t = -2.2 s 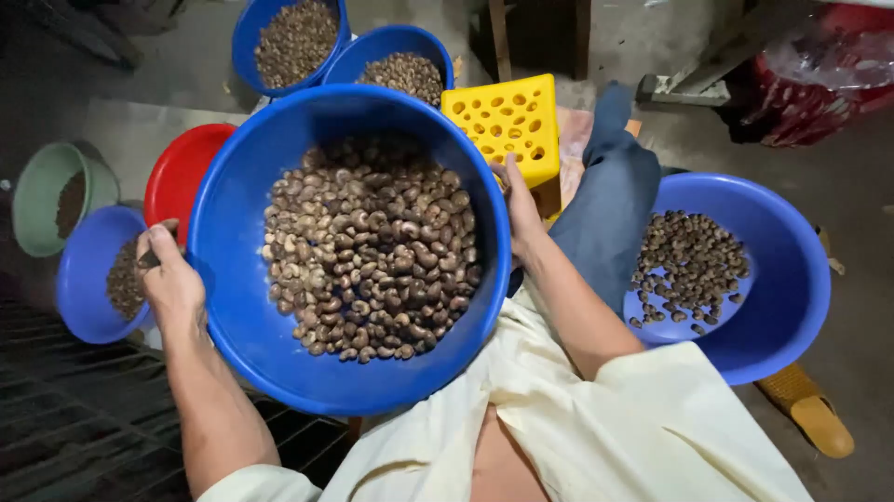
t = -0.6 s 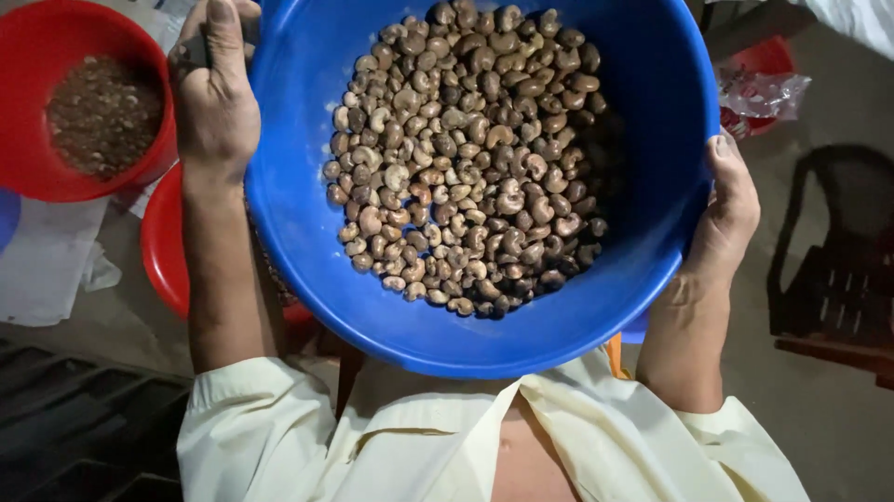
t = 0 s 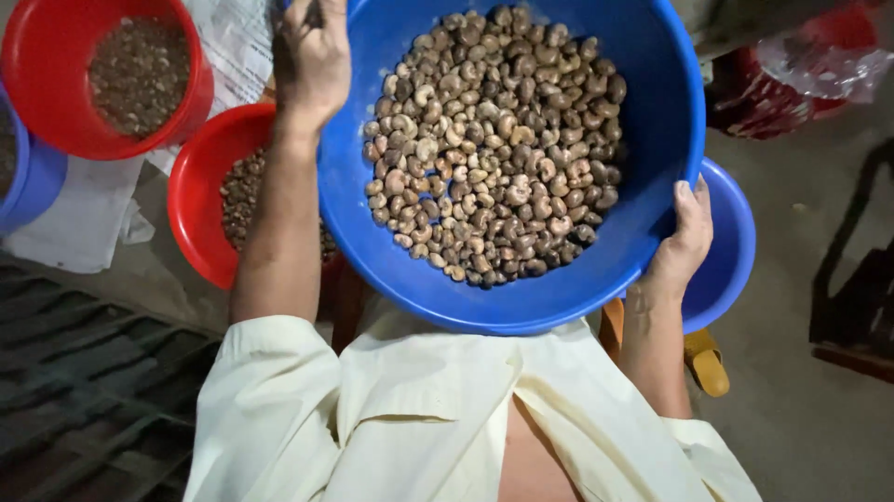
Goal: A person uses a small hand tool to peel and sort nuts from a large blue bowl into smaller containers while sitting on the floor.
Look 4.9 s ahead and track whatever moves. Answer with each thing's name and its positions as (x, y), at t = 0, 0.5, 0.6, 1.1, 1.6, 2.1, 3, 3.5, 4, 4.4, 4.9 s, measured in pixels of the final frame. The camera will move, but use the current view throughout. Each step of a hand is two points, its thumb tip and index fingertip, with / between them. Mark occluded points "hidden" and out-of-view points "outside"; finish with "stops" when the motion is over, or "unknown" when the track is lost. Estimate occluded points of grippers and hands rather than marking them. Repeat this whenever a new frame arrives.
large blue plastic bowl of cashew nuts: (508, 139) (509, 136) (504, 136) (480, 130) stops
small metal peeling knife: hidden hidden hidden (395, 15) (454, 57) (456, 62) (445, 68) (428, 49) (440, 66) stops
brown cashew nut: hidden hidden hidden hidden (527, 44) (524, 60) (559, 55) hidden hidden hidden hidden
left hand: outside/(342, 33) outside/(345, 32) outside outside (511, 44)/(523, 31) (500, 57)/(512, 38) (488, 57)/(500, 34) (465, 32)/(479, 12) (475, 57)/(480, 29) (481, 57)/(487, 34) (482, 54)/(500, 42)
right hand: (684, 192)/(673, 166) (604, 161)/(604, 108) (537, 146)/(537, 127) (506, 106)/(514, 69) (539, 64)/(540, 33) (525, 82)/(529, 41) (568, 73)/(550, 39) (666, 197)/(696, 188) (516, 125)/(508, 103) (503, 77)/(513, 62) (505, 85)/(508, 42)

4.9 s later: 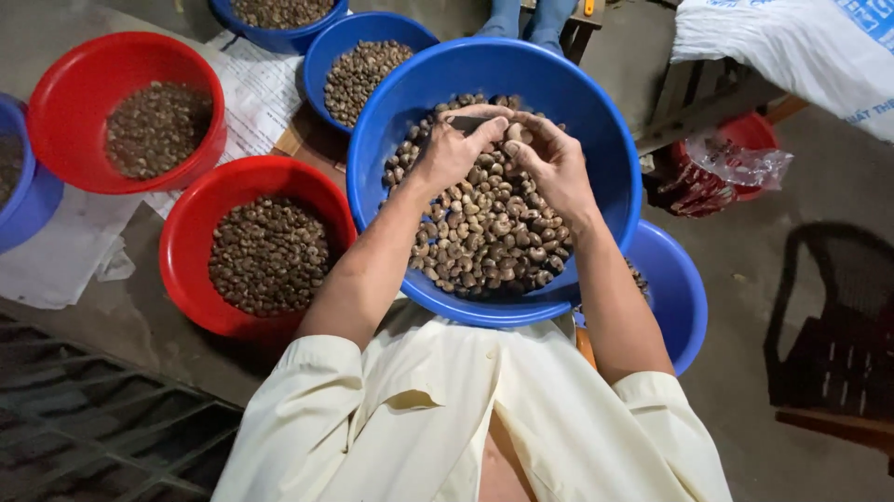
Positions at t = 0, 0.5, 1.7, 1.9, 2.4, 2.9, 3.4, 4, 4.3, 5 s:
small metal peeling knife: (468, 123) (463, 126) (418, 152) (416, 185) (392, 187) (405, 187) (431, 223) (428, 223) (433, 220) (430, 209)
brown cashew nut: (514, 132) (511, 134) (687, 177) hidden hidden hidden hidden hidden hidden hidden
brown cashew nut: hidden hidden hidden hidden hidden (463, 176) (490, 205) (494, 208) (490, 209) (487, 203)
left hand: (499, 119)/(511, 113) (508, 125)/(517, 119) (452, 145)/(461, 129) (439, 180)/(447, 164) (428, 172)/(437, 163) (441, 173)/(446, 164) (480, 210)/(492, 199) (479, 216)/(490, 204) (478, 215)/(487, 204) (467, 203)/(480, 192)
right hand: (512, 144)/(515, 114) (506, 145)/(515, 116) (680, 182)/(692, 160) (657, 233)/(655, 233) (521, 161)/(518, 139) (468, 204)/(472, 190) (484, 218)/(477, 210) (499, 205)/(496, 193) (486, 219)/(490, 191) (492, 216)/(497, 202)

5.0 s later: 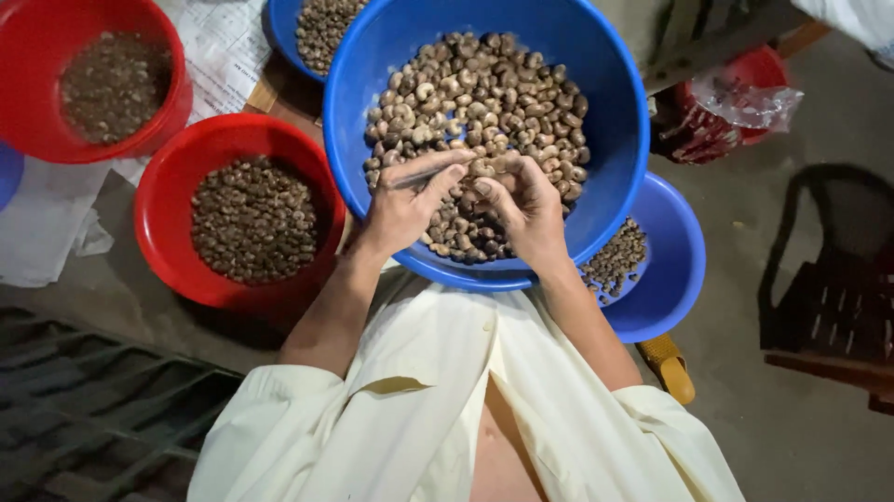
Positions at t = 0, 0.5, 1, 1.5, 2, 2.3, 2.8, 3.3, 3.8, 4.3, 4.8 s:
small metal peeling knife: (416, 179) (417, 179) (412, 168) (442, 69) (440, 77) (444, 78) (448, 83) (443, 79) (451, 87) stops
brown cashew nut: (479, 169) (511, 165) hidden hidden hidden hidden hidden hidden hidden hidden hidden
left hand: (457, 170)/(471, 157) (461, 170)/(475, 159) (451, 161)/(463, 151) (480, 57)/(484, 39) (478, 69)/(484, 56) (489, 75)/(501, 57) (491, 79)/(501, 66) (488, 77)/(497, 63) (494, 83)/(503, 67) (501, 93)/(509, 78) (499, 88)/(509, 75)
right hand: (485, 183)/(490, 168) (501, 175)/(511, 160) (646, 204)/(663, 198) (461, 188)/(457, 176) (527, 74)/(519, 71) (510, 86)/(515, 76) (513, 88)/(516, 81) (507, 90)/(510, 79) (515, 86)/(517, 66) (514, 94)/(517, 63) (508, 95)/(504, 65)

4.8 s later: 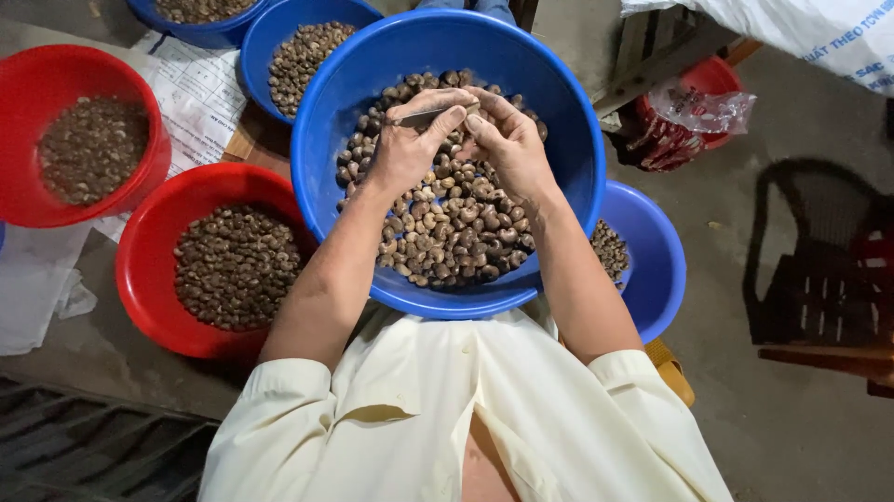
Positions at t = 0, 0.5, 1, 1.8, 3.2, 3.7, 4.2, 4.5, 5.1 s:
small metal peeling knife: (420, 117) (423, 121) (430, 119) (422, 108) (404, 113) (398, 108) (400, 109) (395, 106) (394, 104)
left hand: (462, 115)/(470, 102) (465, 119)/(473, 104) (470, 118)/(481, 106) (456, 104)/(464, 91) (441, 102)/(447, 89) (439, 101)/(445, 87) (440, 101)/(449, 93) (435, 96)/(442, 84) (435, 94)/(443, 82)
right hand: (473, 120)/(466, 92) (476, 120)/(466, 91) (488, 114)/(473, 90) (612, 237)/(631, 226) (463, 99)/(451, 89) (465, 99)/(458, 91) (452, 109)/(451, 90) stops

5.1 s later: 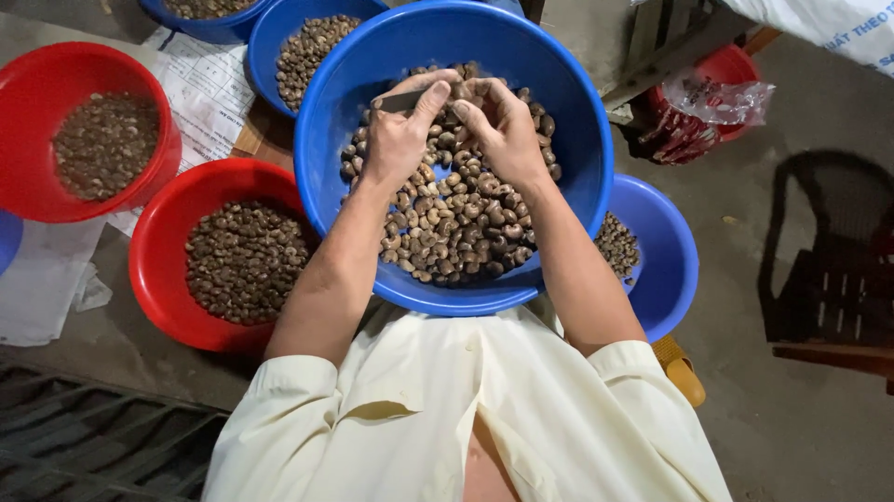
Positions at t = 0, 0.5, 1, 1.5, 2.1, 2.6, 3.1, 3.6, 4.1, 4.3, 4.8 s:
small metal peeling knife: (402, 100) (400, 100) (413, 101) (425, 100) (423, 112) (415, 114) (407, 112) (403, 109) (414, 120) (416, 121) (421, 126)
brown cashew nut: hidden hidden hidden hidden hidden (466, 99) (462, 102) (462, 103) (467, 118) stops
left hand: (444, 89)/(451, 77) (439, 84)/(448, 68) (444, 94)/(452, 76) (456, 93)/(460, 73) (448, 97)/(450, 82) (452, 106)/(460, 89) (449, 102)/(461, 88) (444, 103)/(453, 88) (453, 121)/(462, 105) (454, 122)/(460, 106) (458, 127)/(465, 117)
right hand: (459, 108)/(460, 91) (478, 94)/(460, 92) (620, 177)/(618, 185) (579, 142)/(579, 128) (456, 171)/(447, 146) (476, 100)/(463, 92) (465, 111)/(455, 90) (463, 118)/(464, 93) (460, 129)/(467, 106) stops

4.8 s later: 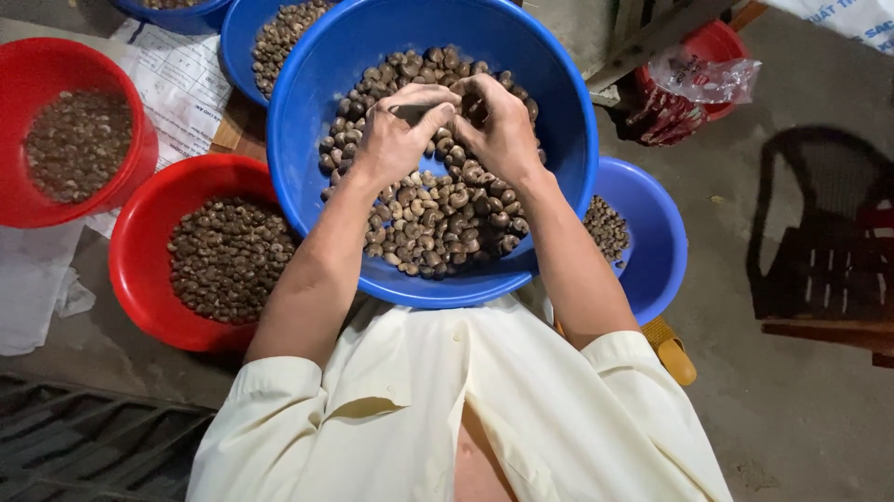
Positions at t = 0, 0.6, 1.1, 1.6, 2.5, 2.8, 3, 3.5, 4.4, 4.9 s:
small metal peeling knife: (412, 113) (400, 99) (402, 100) (413, 95) (412, 85) (407, 92) (396, 90) (394, 93) (392, 96) (398, 77)
brown cashew nut: (462, 106) (459, 92) (634, 112) hidden hidden hidden hidden hidden hidden hidden
brown cashew nut: hidden hidden hidden hidden hidden (449, 61) (446, 66) (446, 68) (446, 85) (608, 94)
left hand: (451, 114)/(458, 102) (444, 92)/(455, 81) (440, 92)/(445, 75) (446, 90)/(452, 72) (432, 74)/(429, 49) (439, 78)/(441, 57) (436, 78)/(440, 56) (439, 84)/(447, 67) (435, 84)/(443, 70) (433, 72)/(442, 57)
right hand: (455, 117)/(460, 88) (462, 94)/(454, 85) (649, 111)/(648, 100) (636, 173)/(639, 165) (441, 99)/(433, 82) (459, 70)/(455, 52) (451, 80)/(446, 54) (450, 83)/(445, 56) (441, 95)/(451, 83) (605, 98)/(621, 82)

